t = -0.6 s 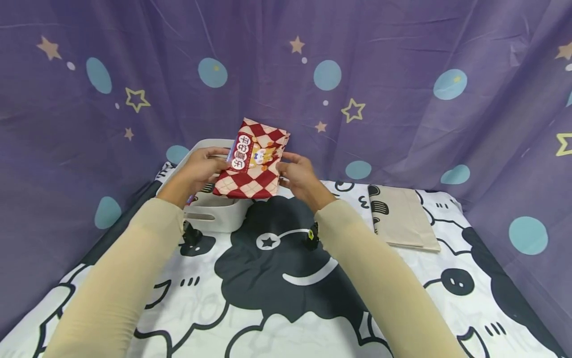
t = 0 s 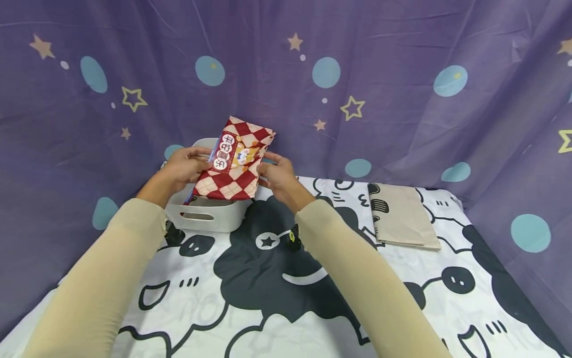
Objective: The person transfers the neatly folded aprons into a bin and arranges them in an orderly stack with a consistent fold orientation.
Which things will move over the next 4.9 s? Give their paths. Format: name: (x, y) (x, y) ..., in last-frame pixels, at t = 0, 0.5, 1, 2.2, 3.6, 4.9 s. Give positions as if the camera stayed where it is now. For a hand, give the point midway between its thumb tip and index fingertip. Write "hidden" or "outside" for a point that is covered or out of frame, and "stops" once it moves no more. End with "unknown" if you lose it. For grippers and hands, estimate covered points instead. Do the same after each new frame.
red checkered folded apron: (236, 160) (222, 163) (219, 165) (219, 184) stops
left hand: (207, 157) (194, 159) (190, 161) (199, 162) (258, 167) (300, 186)
right hand: (253, 161) (238, 164) (233, 167) (251, 163) (317, 166) (399, 182)

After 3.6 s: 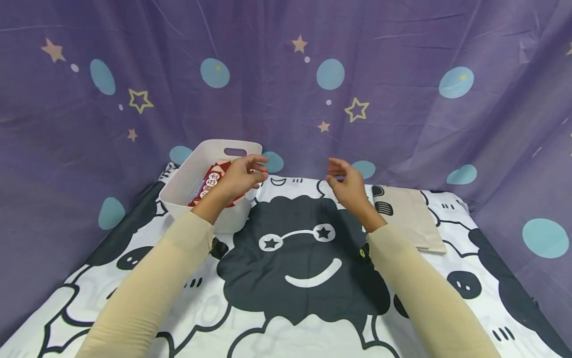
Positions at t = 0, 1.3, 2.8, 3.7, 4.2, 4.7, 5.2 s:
left hand: (262, 168) (304, 188) (352, 216) (376, 218) (377, 222) (376, 221) (375, 216)
right hand: (321, 167) (404, 185) (425, 223) (422, 226) (421, 224) (420, 219) (417, 216)

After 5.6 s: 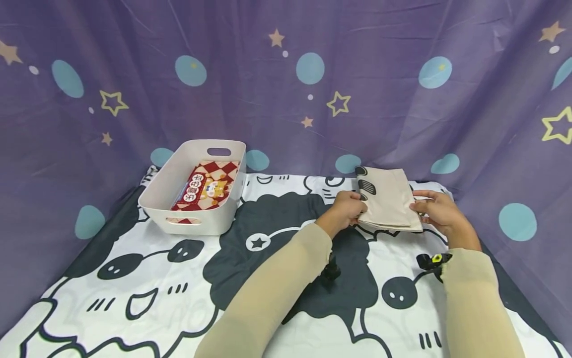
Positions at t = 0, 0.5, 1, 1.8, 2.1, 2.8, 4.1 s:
beige folded apron with utensil print: (388, 199) (379, 191) (361, 188) (335, 187) (326, 187) (314, 181) (278, 160)
left hand: (359, 205) (348, 199) (332, 196) (305, 195) (296, 196) (283, 190) (244, 171)
right hand: (401, 200) (394, 191) (379, 190) (353, 189) (343, 190) (333, 183) (298, 160)

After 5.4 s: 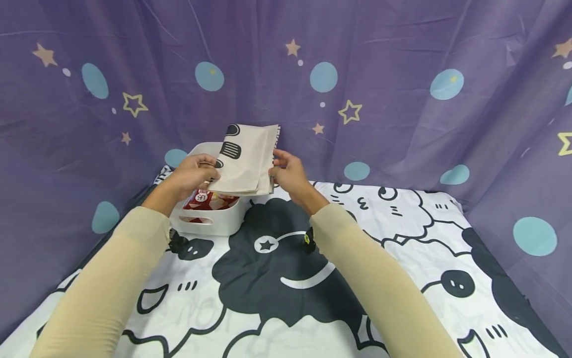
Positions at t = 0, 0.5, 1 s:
beige folded apron with utensil print: (246, 159) (229, 162) (219, 166)
left hand: (213, 171) (196, 172) (186, 175)
right hand: (264, 160) (247, 165) (235, 171)

